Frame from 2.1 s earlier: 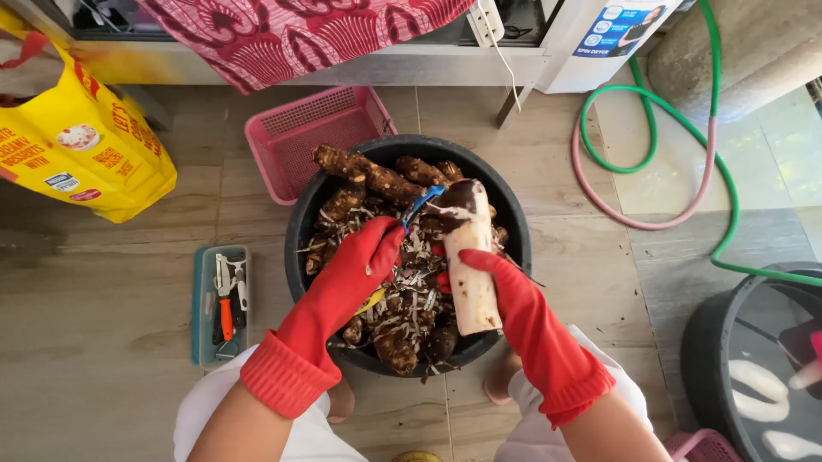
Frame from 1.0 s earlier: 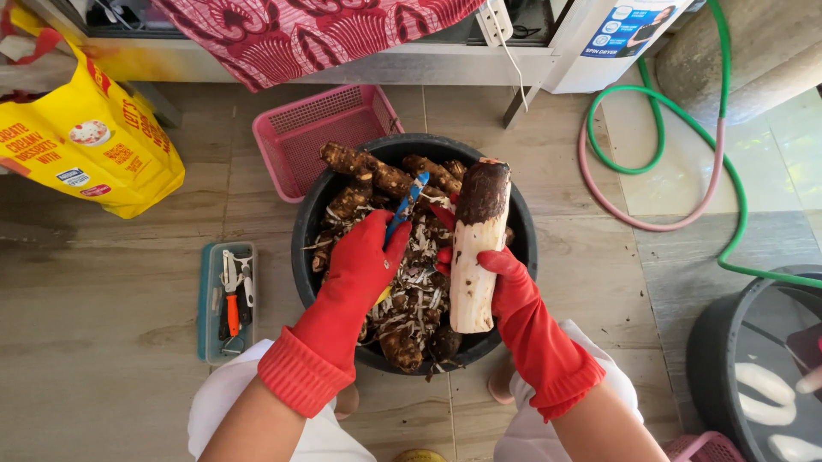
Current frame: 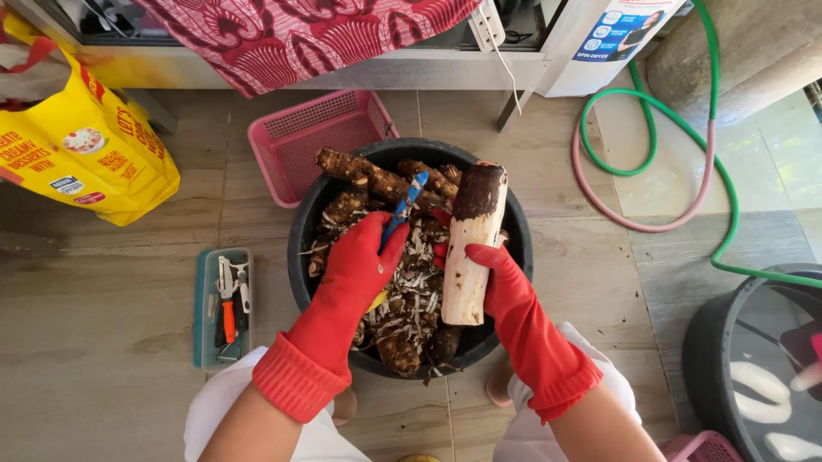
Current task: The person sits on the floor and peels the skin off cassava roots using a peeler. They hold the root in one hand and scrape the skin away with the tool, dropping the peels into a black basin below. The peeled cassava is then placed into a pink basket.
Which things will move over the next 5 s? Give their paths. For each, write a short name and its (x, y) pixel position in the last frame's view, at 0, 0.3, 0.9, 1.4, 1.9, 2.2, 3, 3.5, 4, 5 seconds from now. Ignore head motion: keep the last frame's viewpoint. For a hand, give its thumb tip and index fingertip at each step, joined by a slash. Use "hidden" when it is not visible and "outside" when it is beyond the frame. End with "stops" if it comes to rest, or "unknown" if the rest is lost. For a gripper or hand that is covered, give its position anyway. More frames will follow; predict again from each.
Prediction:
partly peeled cassava root: (473, 244) (472, 247) (467, 252) (470, 247) (461, 268) (457, 284) (464, 279) (464, 276) (468, 277) (473, 271)
blue peeler: (403, 208) (392, 199) (408, 200) (422, 211) (441, 248) (388, 195) (424, 215) (446, 261) (411, 207) (455, 254)
left hand: (411, 231)/(396, 224) (399, 223)/(386, 216) (411, 223)/(399, 213) (421, 238)/(409, 232) (423, 259)/(422, 250) (377, 213)/(374, 210) (406, 240)/(405, 228) (428, 274)/(425, 262) (397, 232)/(396, 226) (433, 275)/(424, 266)
right hand: (464, 251)/(461, 227) (462, 247)/(453, 222) (467, 248)/(442, 232) (469, 252)/(450, 237) (446, 270)/(456, 234) (433, 297)/(437, 234) (437, 287)/(447, 232) (440, 276)/(450, 225) (442, 281)/(451, 226) (461, 268)/(461, 226)

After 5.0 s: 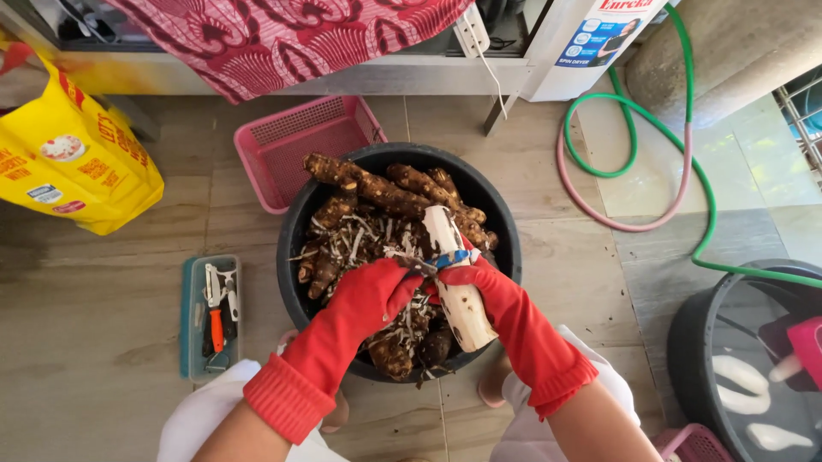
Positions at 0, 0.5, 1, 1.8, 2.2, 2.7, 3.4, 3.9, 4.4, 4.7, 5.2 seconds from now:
partly peeled cassava root: (459, 278) (457, 280) (459, 280) (445, 295) (445, 279) (449, 286) (440, 289) (443, 283) stops
blue peeler: (441, 262) (435, 262) (425, 248) (384, 240) (407, 239) (409, 233) (387, 227) (399, 229) (380, 221) (430, 264) (429, 272)
left hand: (419, 284)/(410, 275) (427, 295)/(423, 285) (413, 281)/(413, 271) (408, 236)/(411, 227) (408, 264)/(398, 250) (401, 234)/(377, 230) (371, 254)/(374, 232) (388, 254)/(387, 236) (375, 247)/(370, 234) (407, 262)/(399, 267) (404, 288)/(408, 267)
right hand: (446, 276)/(447, 234) (448, 276)/(432, 264) (453, 266)/(435, 269) (438, 272)/(416, 292) (429, 285)/(440, 237) (427, 300)/(433, 239) (416, 320)/(422, 243) (413, 315)/(427, 238) (414, 310)/(426, 234) (413, 301)/(435, 236) (427, 294)/(438, 246)

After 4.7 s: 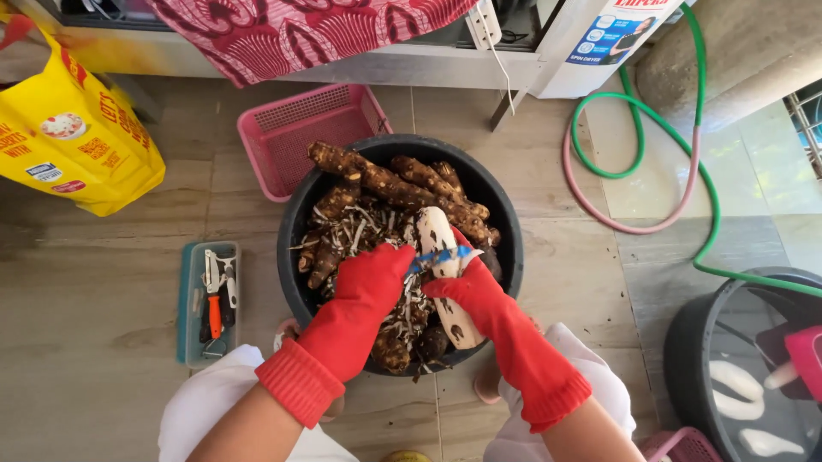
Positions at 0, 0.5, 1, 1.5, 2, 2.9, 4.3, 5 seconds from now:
partly peeled cassava root: (448, 277) (445, 277) (446, 272) (445, 277) (452, 281) (422, 291) (447, 287) (450, 339)
blue peeler: (434, 259) (432, 267) (393, 223) (392, 210) (440, 269) (399, 286) (398, 295) (435, 319)
left hand: (411, 256)/(402, 262) (407, 282)/(411, 262) (385, 248)/(383, 229) (380, 232)/(378, 221) (429, 289)/(430, 287) (398, 303)/(391, 300) (418, 299)/(408, 283) (421, 336)/(415, 313)
right hand: (416, 297)/(440, 232) (431, 290)/(442, 242) (439, 273)/(431, 256) (438, 288)/(428, 257) (466, 254)/(438, 275) (428, 328)/(436, 312) (445, 318)/(447, 296) (433, 368)/(446, 320)

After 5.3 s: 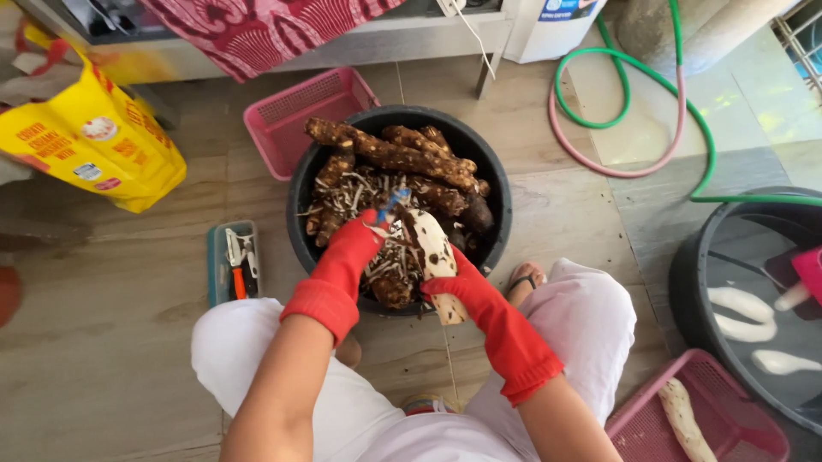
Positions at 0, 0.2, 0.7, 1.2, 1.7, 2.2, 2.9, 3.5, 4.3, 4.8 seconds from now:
partly peeled cassava root: (435, 264) (439, 263) (437, 273) (438, 260) (436, 265) (430, 265) (434, 260) (429, 248) (443, 254) (445, 253)
blue peeler: (390, 205) (408, 222) (398, 221) (423, 267) (405, 232) (383, 218) (414, 223) (381, 211) (397, 227) (397, 227)
yellow-handled metal peeler knife: (369, 251) (369, 251) (369, 251) (369, 251) hidden hidden hidden hidden (383, 233) (365, 236)
left hand: (391, 226)/(380, 229) (406, 245)/(394, 243) (397, 237)/(385, 238) (411, 280)/(402, 275) (401, 247)/(390, 246) (389, 238)/(381, 246) (404, 236)/(391, 234) (385, 238)/(375, 238) (374, 239)/(370, 237) (367, 246)/(374, 253)
right hand: (420, 287)/(435, 244) (422, 280)/(437, 239) (424, 288)/(439, 244) (429, 271)/(436, 247) (424, 283)/(438, 243) (417, 291)/(432, 239) (418, 291)/(443, 232) (413, 280)/(438, 225) (426, 265)/(464, 239) (426, 266)/(452, 235)

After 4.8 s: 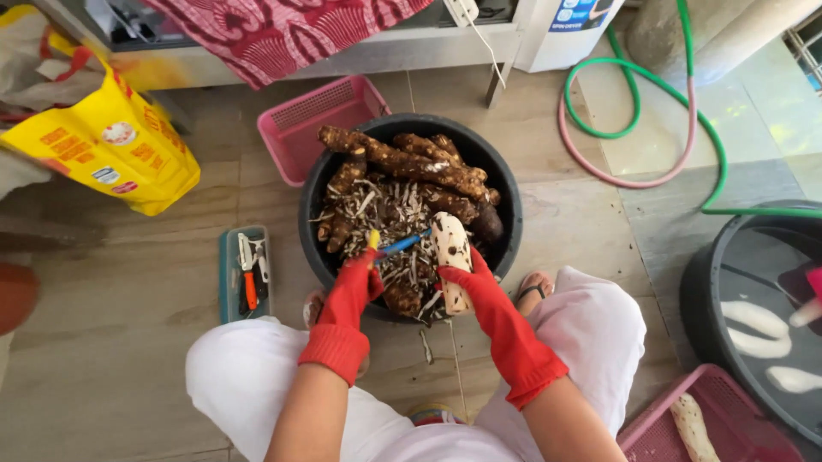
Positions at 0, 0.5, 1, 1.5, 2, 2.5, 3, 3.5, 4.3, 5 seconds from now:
partly peeled cassava root: (452, 262) (459, 213) (464, 173) (454, 153) (457, 142) (459, 132) (460, 137) (457, 154) (453, 150) (457, 147)
yellow-handled metal peeler knife: (372, 244) (401, 197) (407, 130) (412, 133) (435, 172) (442, 170) (435, 171) (387, 210) (436, 166) (434, 174)
left hand: (375, 254)/(380, 261) (407, 218)/(410, 209) (407, 150)/(406, 133) (422, 144)/(422, 125) (438, 186)/(446, 158) (446, 183)/(445, 154) (437, 185)/(440, 153) (427, 144)/(431, 148) (445, 183)/(436, 146) (440, 188)/(438, 151)
right hand: (433, 273)/(459, 244) (450, 225)/(461, 196) (449, 174)/(458, 145) (443, 124)/(455, 128) (446, 99)/(454, 117) (450, 80)/(456, 110) (455, 87)/(460, 115) (474, 111)/(444, 137) (451, 104)/(439, 139) (449, 100)/(441, 141)

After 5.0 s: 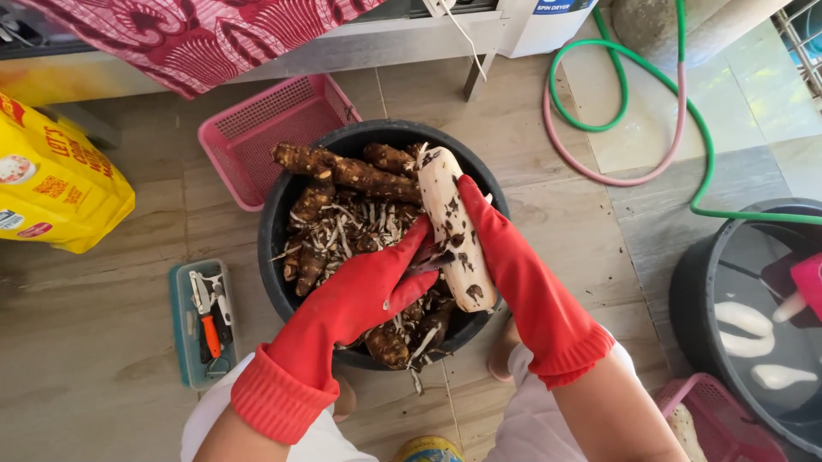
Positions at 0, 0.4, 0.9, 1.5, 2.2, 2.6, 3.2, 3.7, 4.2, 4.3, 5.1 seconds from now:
partly peeled cassava root: (456, 230) (458, 228) (455, 231) (461, 228) (464, 228) (459, 229) (459, 232) (458, 233) (445, 247) (440, 253) (435, 250)
yellow-handled metal peeler knife: (426, 261) (427, 252) (429, 239) (435, 254) (434, 251) (431, 245) (440, 243) (433, 245) (419, 220) (401, 207) (393, 219)
left hand: (435, 279)/(428, 217) (437, 270)/(429, 210) (434, 249)/(426, 191) (441, 274)/(440, 217) (440, 271)/(444, 218) (437, 257)/(441, 215) (441, 263)/(448, 204) (439, 266)/(422, 196) (424, 239)/(418, 181) (413, 230)/(407, 174) (400, 227)/(392, 177)
right hand: (445, 177)/(432, 210) (448, 169)/(433, 207) (446, 171)/(432, 209) (443, 172)/(439, 201) (449, 184)/(444, 182) (455, 188)/(446, 187) (452, 169)/(448, 198) (445, 168)/(437, 208) (419, 193)/(419, 224) (418, 199)/(411, 232) (417, 226)/(424, 194)

